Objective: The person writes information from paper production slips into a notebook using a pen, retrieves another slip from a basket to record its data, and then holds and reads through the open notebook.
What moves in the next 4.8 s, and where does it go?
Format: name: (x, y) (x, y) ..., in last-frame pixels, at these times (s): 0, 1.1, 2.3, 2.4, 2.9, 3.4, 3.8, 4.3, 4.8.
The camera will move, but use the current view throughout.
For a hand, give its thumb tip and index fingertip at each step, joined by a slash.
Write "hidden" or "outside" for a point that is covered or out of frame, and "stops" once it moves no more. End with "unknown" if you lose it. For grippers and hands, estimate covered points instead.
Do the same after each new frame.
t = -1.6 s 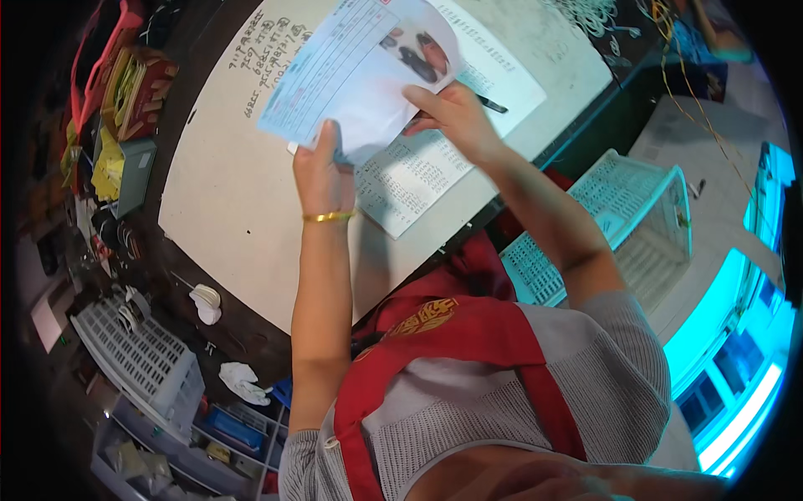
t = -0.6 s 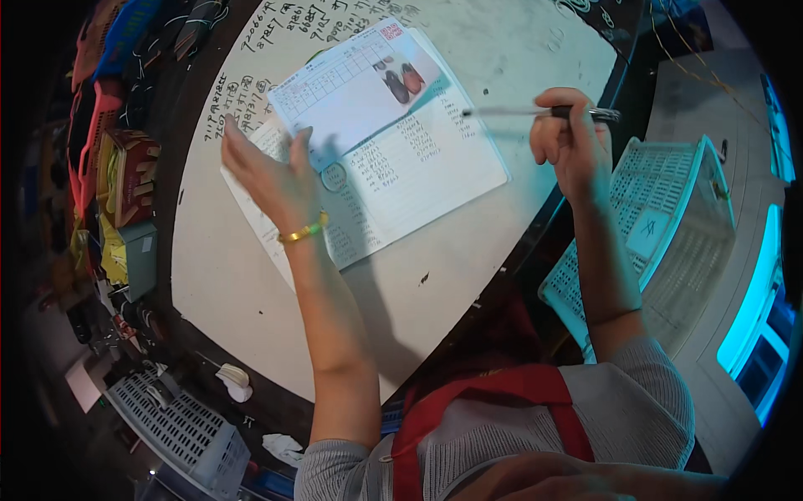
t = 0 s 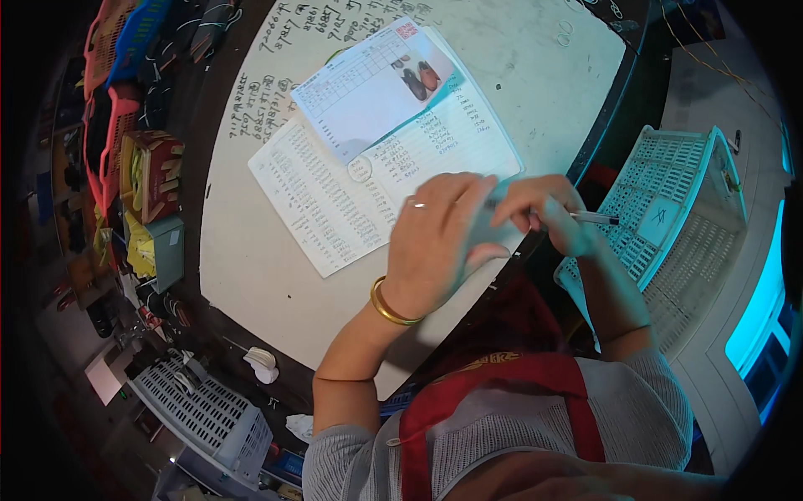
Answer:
clear ballpoint pen with black ends: (571, 215) (542, 156) (545, 160) (550, 158) (576, 151) (496, 184) (510, 183) (501, 177) (506, 177)
left hand: (505, 236)/(488, 190) (502, 189)/(502, 174) (503, 189)/(506, 165) (504, 188)/(507, 165) (499, 196)/(504, 175) (454, 211)/(458, 197) (453, 209)/(460, 193) (450, 206)/(454, 193) (451, 214)/(455, 196)
right hand: (536, 201)/(506, 228) (504, 134)/(512, 140) (508, 131)/(521, 142) (510, 129)/(522, 142) (551, 126)/(554, 135) (464, 162)/(475, 163) (482, 159)/(491, 163) (469, 153)/(481, 157) (477, 154)/(486, 158)

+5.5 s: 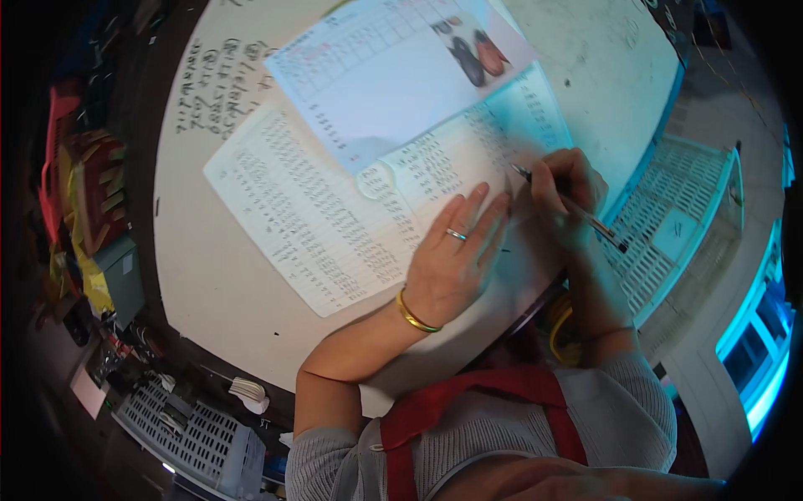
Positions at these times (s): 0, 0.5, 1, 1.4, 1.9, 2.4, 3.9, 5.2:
clear ballpoint pen with black ends: (571, 208) (570, 205) (574, 204) (579, 206) (580, 202) (572, 223) (522, 234) (525, 235)
left hand: (486, 242)/(504, 219) (483, 237)/(503, 214) (485, 241)/(504, 215) (488, 242)/(507, 214) (486, 237)/(506, 212) (492, 266)/(504, 242) (501, 300)/(500, 280) (498, 295)/(499, 278)
right hand: (538, 164)/(547, 173) (533, 163)/(547, 171) (544, 159)/(553, 169) (550, 160)/(555, 172) (547, 153)/(556, 168) (551, 182)/(561, 190) (483, 193)/(498, 202) (491, 188)/(503, 199)

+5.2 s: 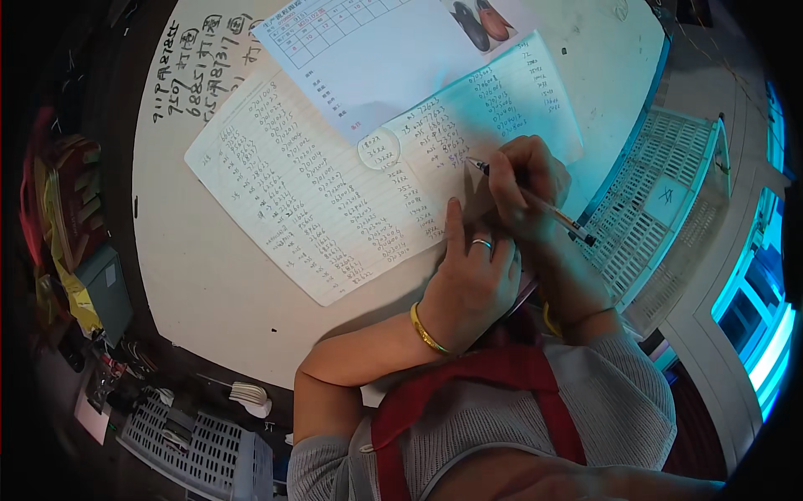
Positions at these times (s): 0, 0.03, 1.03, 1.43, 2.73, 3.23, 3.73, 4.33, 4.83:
production slip with three dark shoes pictured: hidden hidden hidden hidden hidden hidden (388, 421) (367, 304) (434, 371)
clear ballpoint pen with black ends: (531, 199) (530, 202) (520, 204) (519, 203) (606, 367) (516, 401) (464, 397) (454, 375) (448, 360)
left hand: (504, 265)/(504, 248) (504, 265)/(504, 247) (506, 269)/(506, 245) (507, 266)/(505, 242) (469, 376)/(488, 361) (482, 405)/(474, 400) (472, 413)/(469, 407) (496, 376)/(500, 370) (432, 421)/(434, 413)
right hand: (492, 154)/(506, 164) (493, 153)/(506, 165) (472, 166)/(489, 176) (474, 162)/(490, 172) (535, 402)/(553, 396) (466, 401)/(486, 398) (454, 397)/(453, 396) (366, 303)/(359, 301) (442, 361)/(437, 357)

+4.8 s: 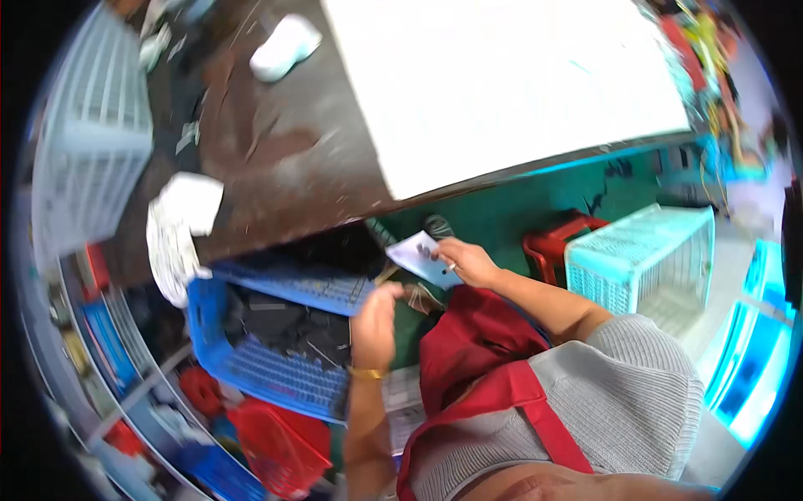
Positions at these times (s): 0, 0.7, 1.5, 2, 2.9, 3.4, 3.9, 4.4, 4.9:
production slip with black and brown shoe photo: hidden (625, 29) (277, 345) (403, 381) hidden hidden hidden hidden hidden
production slip with three dark shoes pictured: (424, 258) (554, 230) (465, 291) (543, 209) (594, 34) (623, 6) (631, 61) (587, 33) (577, 38)
clear ballpoint pen with black ends: (444, 262) (484, 257) (559, 247) (595, 145) (648, 106) (674, 66) (673, 65) (671, 114) (655, 117)
left hand: (393, 296)/(402, 290) (607, 46)/(602, 33) (299, 369)/(291, 362) (507, 189)/(503, 181) (592, 21)/(585, 18) outside (617, 30)/(612, 21) (594, 15)/(585, 13) (592, 16)/(585, 15)
right hand: (440, 255)/(434, 252) (583, 253)/(580, 241) (522, 240)/(510, 237) (582, 147)/(567, 154) (635, 89)/(638, 91) (656, 33)/(651, 34) (656, 44)/(653, 48) (657, 91)/(648, 91) (641, 96)/(643, 105)

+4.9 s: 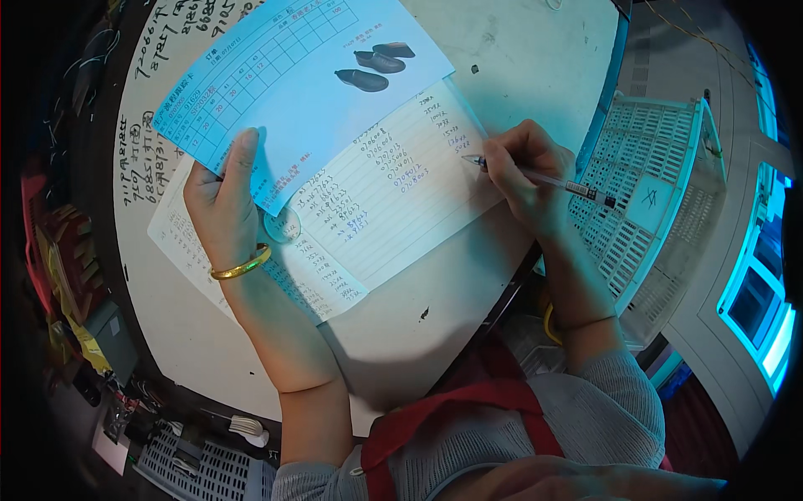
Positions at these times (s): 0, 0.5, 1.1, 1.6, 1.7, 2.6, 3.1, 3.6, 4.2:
production slip with three dark shoes pictured: (299, 90) (308, 91) (303, 91) (301, 92) (300, 90) (312, 88) (305, 107) (312, 90) (310, 91)
clear ballpoint pen with black ends: (542, 179) (541, 185) (542, 180) (544, 183) (546, 177) (508, 227) (491, 223) stops
left hand: (245, 133)/(243, 124) (256, 135)/(256, 128) (251, 129)/(248, 121) (251, 131)/(247, 123) (250, 131)/(247, 123) (261, 132)/(261, 123) (256, 128)/(254, 120) (265, 132)/(264, 125) (264, 133)/(264, 125)
right hand: (486, 145)/(502, 161) (491, 150)/(506, 165) (491, 141)/(506, 159) (495, 140)/(509, 158) (497, 139)/(510, 157) (450, 190)/(470, 199) (435, 188)/(456, 199) (439, 183)/(460, 197) (441, 177)/(459, 192)

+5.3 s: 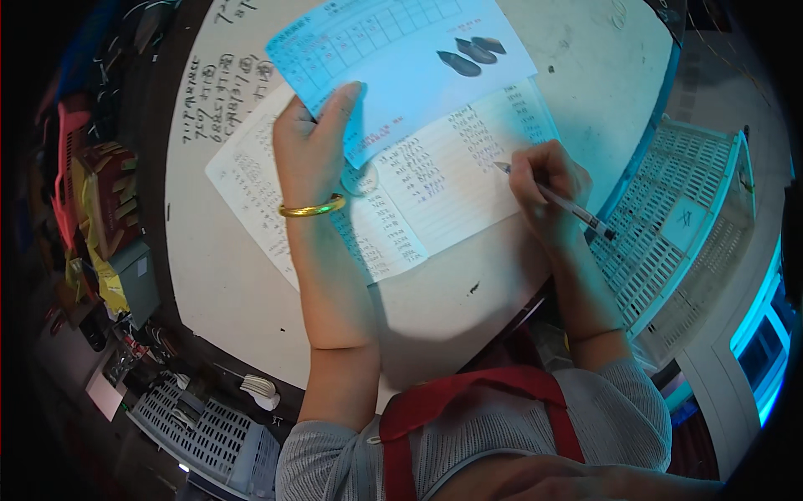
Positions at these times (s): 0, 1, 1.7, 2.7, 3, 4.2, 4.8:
production slip with three dark shoes pictured: (399, 65) (396, 67) (396, 68) (416, 87) (409, 82) (404, 73) (404, 79)
clear ballpoint pen with black ends: (556, 199) (561, 198) (567, 193) (504, 228) (500, 229) (507, 232) (511, 225)
right hand: (518, 156)/(533, 172) (524, 151)/(537, 167) (527, 151)/(541, 166) (451, 192)/(475, 205) (455, 190)/(476, 204) (464, 185)/(482, 200) (468, 183)/(486, 200)

